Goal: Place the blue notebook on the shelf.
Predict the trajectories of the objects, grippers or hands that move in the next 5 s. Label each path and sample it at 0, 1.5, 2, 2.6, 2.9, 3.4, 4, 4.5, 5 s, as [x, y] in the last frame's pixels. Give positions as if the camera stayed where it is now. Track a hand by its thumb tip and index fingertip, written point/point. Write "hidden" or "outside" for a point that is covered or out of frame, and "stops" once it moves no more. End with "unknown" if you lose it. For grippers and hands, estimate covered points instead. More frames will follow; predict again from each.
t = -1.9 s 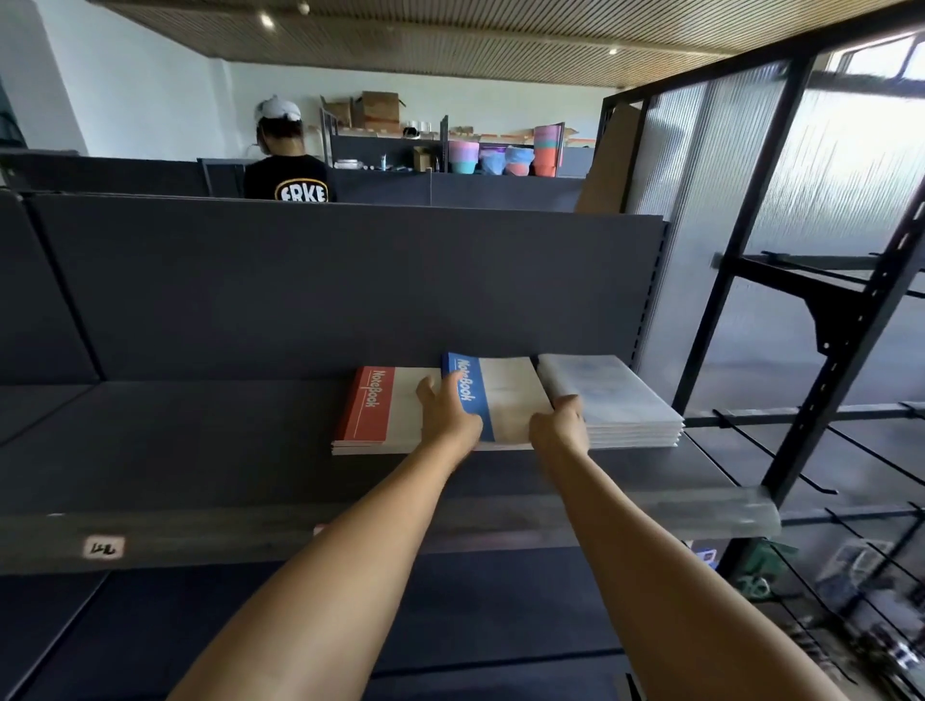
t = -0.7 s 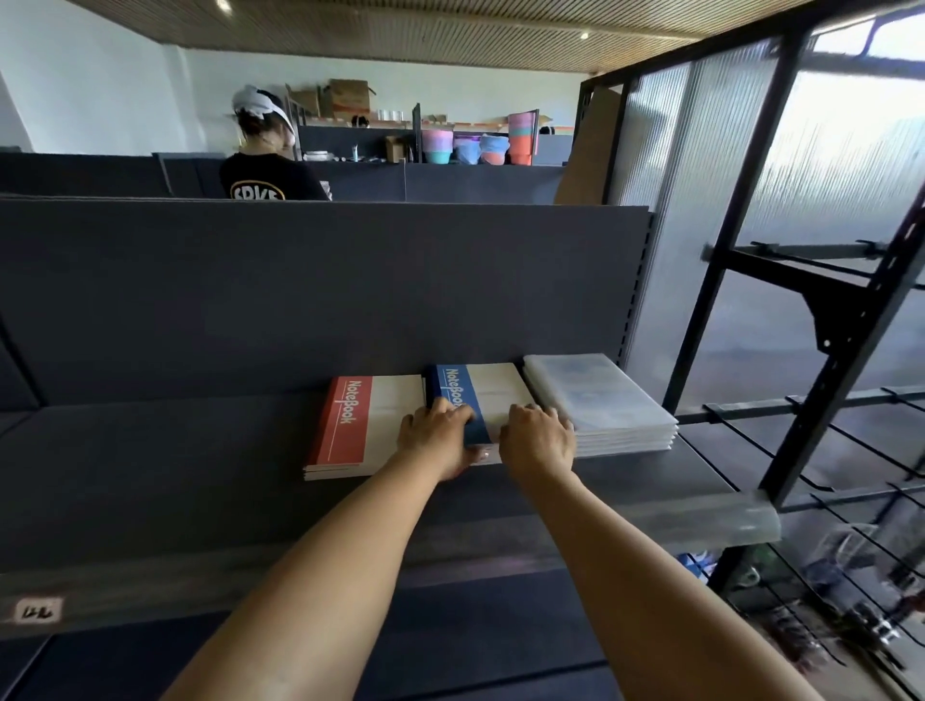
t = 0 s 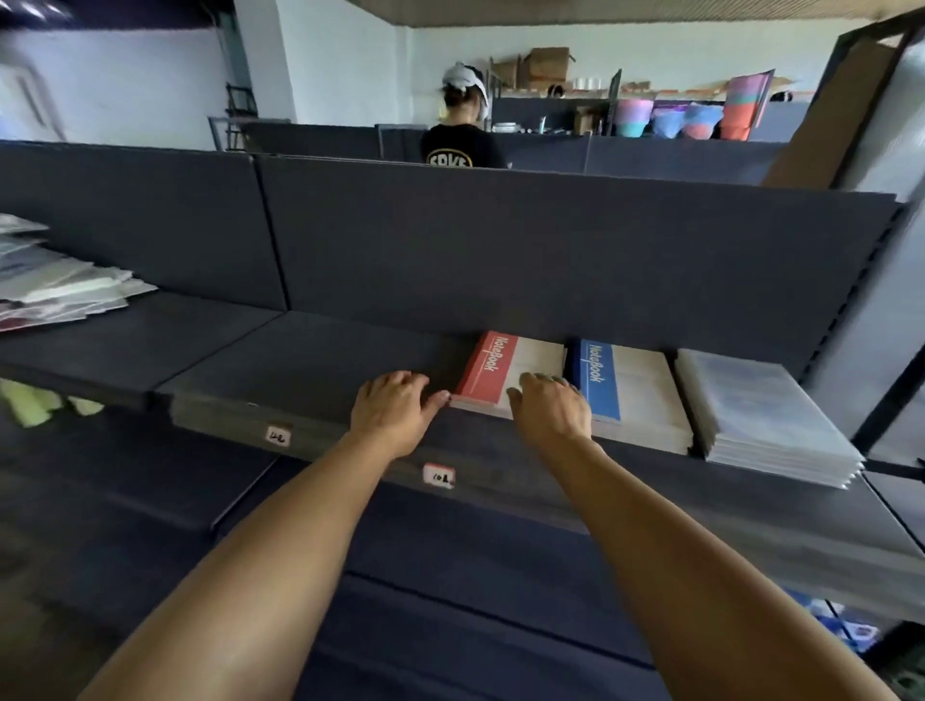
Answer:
blue and cream notebook: [43, 278] [43, 278] [43, 278] [51, 286] [57, 284] [106, 288] [228, 307] [350, 347] [493, 390]
left hand: [442, 390]/[424, 376] outside outside outside outside [9, 297]/[30, 272] [121, 305]/[143, 281] [230, 347]/[258, 313] [362, 398]/[403, 359]
right hand: [512, 382]/[523, 385] [58, 307]/[87, 306] [32, 292]/[56, 288] outside/[9, 284] [13, 291]/[10, 273] [63, 293]/[52, 267] [157, 313]/[155, 283] [256, 358]/[262, 319] [410, 425]/[409, 375]

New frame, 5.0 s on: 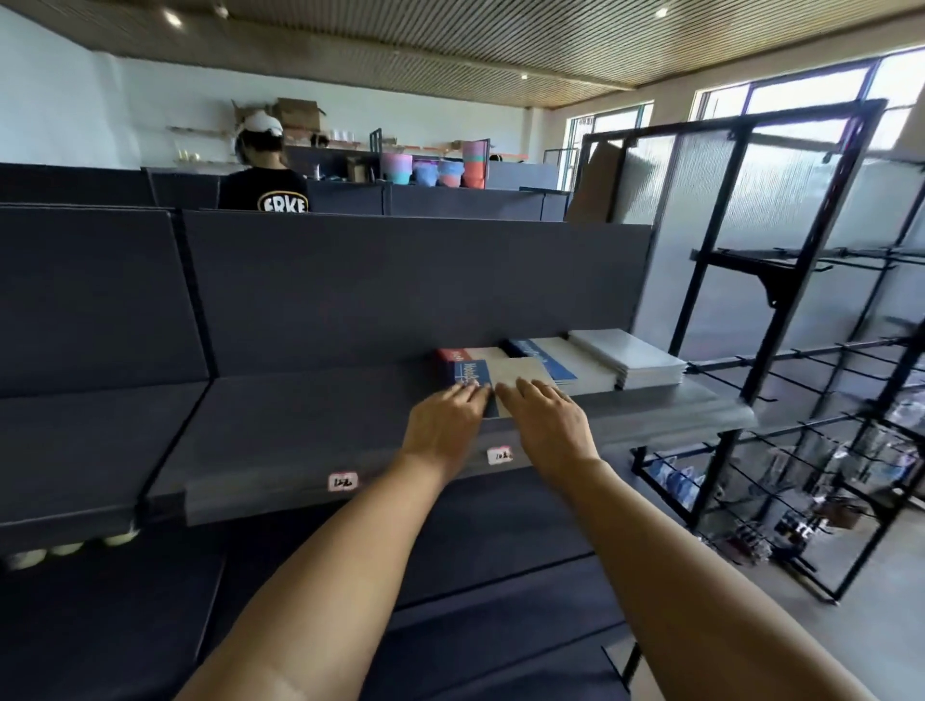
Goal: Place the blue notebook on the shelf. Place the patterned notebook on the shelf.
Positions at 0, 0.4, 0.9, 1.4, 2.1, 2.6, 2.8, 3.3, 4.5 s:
blue and cream notebook: [502, 383] [562, 369] [563, 364] [559, 360] [553, 362] stops
left hand: [461, 403]/[489, 362] [539, 382]/[561, 353] [551, 381]/[560, 361] [572, 384]/[563, 365] [570, 380]/[559, 358] [511, 388]/[487, 375] [460, 399]/[429, 385] [259, 472]/[218, 456] outside
right hand: [516, 406]/[496, 373] [597, 417]/[581, 385] [593, 377]/[579, 359] [587, 380]/[582, 372] [578, 370]/[574, 366] [522, 376]/[516, 368] [476, 389]/[471, 381] [303, 450]/[305, 438] outside

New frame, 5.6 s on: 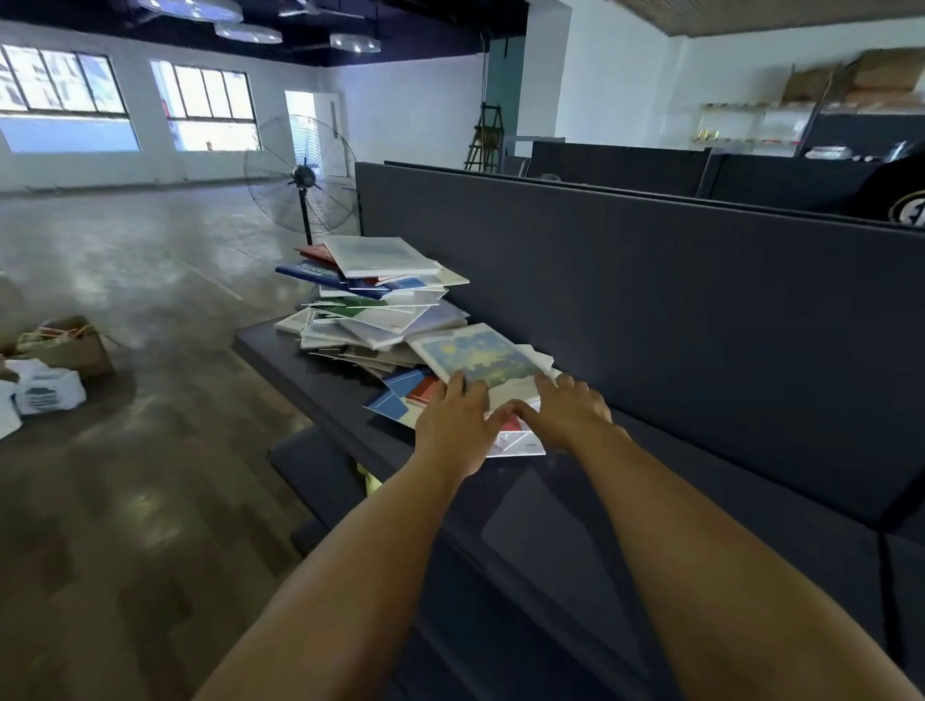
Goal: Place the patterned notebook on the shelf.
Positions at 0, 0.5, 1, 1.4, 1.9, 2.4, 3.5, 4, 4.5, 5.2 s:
sky-patterned notebook: [481, 364] [489, 382] [507, 398] [615, 446] [871, 566] outside outside outside stops
left hand: [509, 403]/[481, 386] [515, 445]/[486, 386] [483, 440]/[511, 396] [585, 492]/[619, 444] [812, 613]/[902, 571] outside outside outside outside [524, 539]/[492, 478]
right hand: [509, 400]/[540, 373] [518, 451]/[537, 398] [576, 457]/[556, 400] [703, 525]/[666, 457] outside outside outside outside outside [652, 545]/[664, 514]

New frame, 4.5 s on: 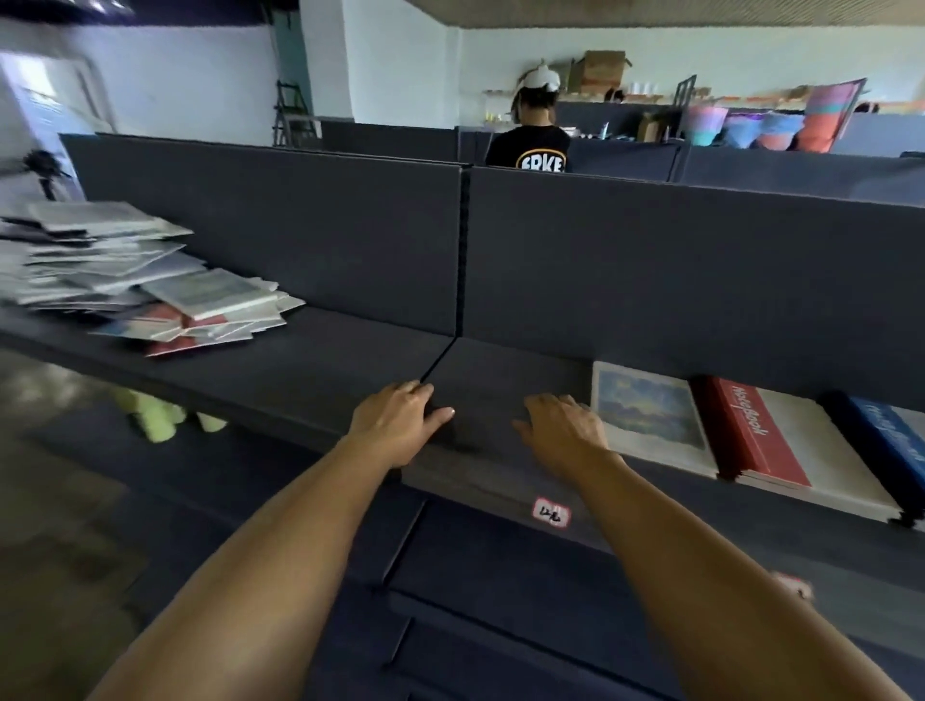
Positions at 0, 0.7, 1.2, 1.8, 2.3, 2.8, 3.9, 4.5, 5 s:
sky-patterned notebook: [210, 292] [210, 292] [210, 292] [210, 290] [212, 296] [213, 301] [463, 373] [638, 417] [653, 408]
left hand: [447, 405]/[426, 377] [195, 364]/[182, 342] [198, 315]/[189, 297] [217, 303]/[205, 290] [235, 316]/[206, 299] [217, 314]/[196, 299] [415, 381]/[426, 375] [609, 447]/[604, 394] [642, 449]/[619, 398]
right hand: [511, 414]/[525, 404] [280, 350]/[302, 340] [254, 303]/[274, 298] [242, 300]/[265, 287] [236, 301]/[265, 297] [245, 317]/[272, 315] [521, 413]/[534, 403] [703, 468]/[721, 460] [657, 442]/[707, 428]

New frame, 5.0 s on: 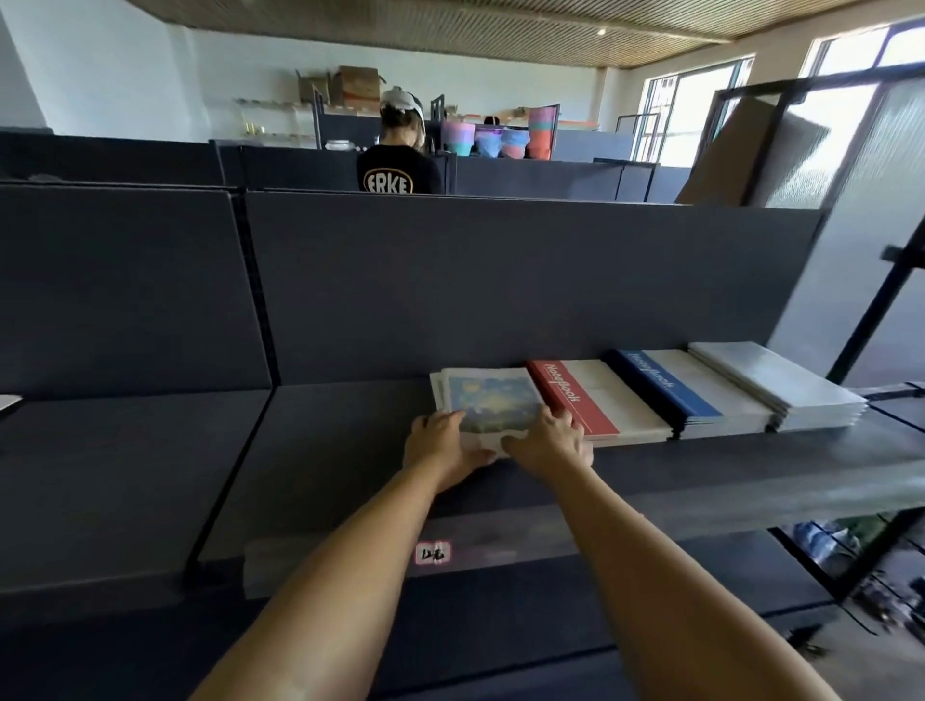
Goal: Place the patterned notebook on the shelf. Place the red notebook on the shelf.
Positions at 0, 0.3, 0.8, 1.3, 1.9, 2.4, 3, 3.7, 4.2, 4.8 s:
red and cream notebook: outside outside outside outside outside outside outside outside [10, 427] [228, 395]
red and cream notebook: outside outside outside outside outside outside outside outside outside [25, 426]
left hand: [495, 449]/[463, 405] [494, 454]/[464, 409] [496, 449]/[470, 414] [457, 436]/[431, 414] [115, 509]/[85, 493] outside outside outside outside outside
right hand: [506, 437]/[540, 410] [496, 437]/[524, 419] [493, 429]/[519, 416] [479, 423]/[501, 409] [207, 477]/[237, 445] outside outside outside outside [171, 439]/[154, 389]

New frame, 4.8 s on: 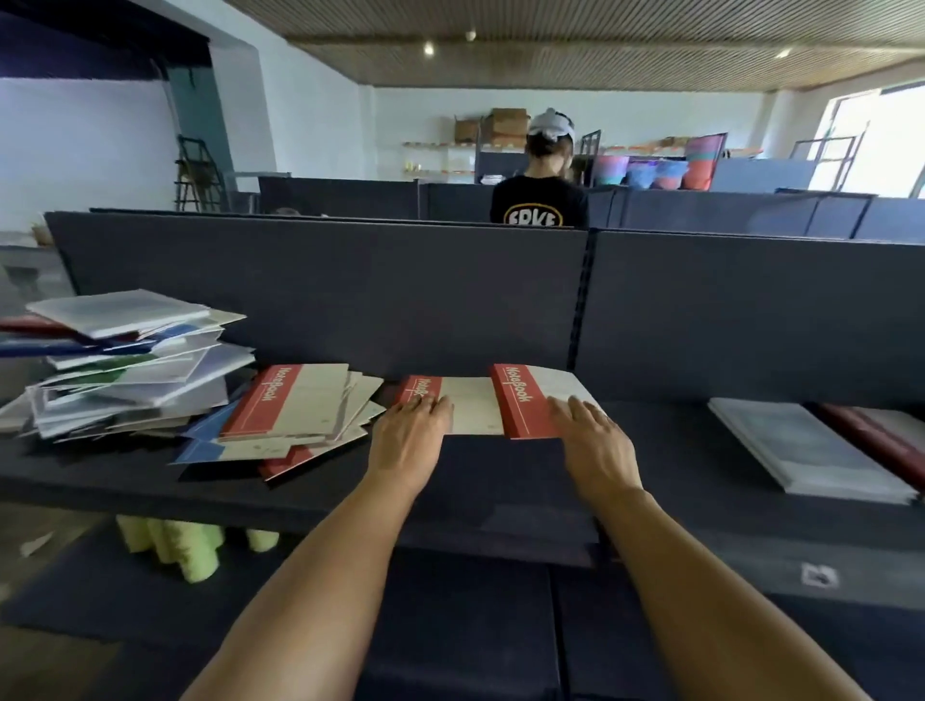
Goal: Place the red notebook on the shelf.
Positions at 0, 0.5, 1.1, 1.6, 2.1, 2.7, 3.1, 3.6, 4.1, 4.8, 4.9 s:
red and cream notebook: [546, 400] [862, 481] outside outside outside outside outside outside outside hidden hidden
red and cream notebook: [451, 405] [693, 457] [871, 443] outside outside [917, 433] hidden hidden hidden hidden hidden
left hand: [424, 427]/[438, 393] [662, 479]/[675, 439] [835, 451]/[852, 421] outside outside outside outside/[914, 451] outside/[910, 450] [829, 494]/[776, 470] [518, 544]/[474, 519] [463, 547]/[425, 524]
right hand: [562, 431]/[549, 389] [884, 528]/[868, 465] outside outside outside outside outside outside [874, 486]/[840, 454] [601, 499]/[583, 465] [557, 492]/[542, 457]

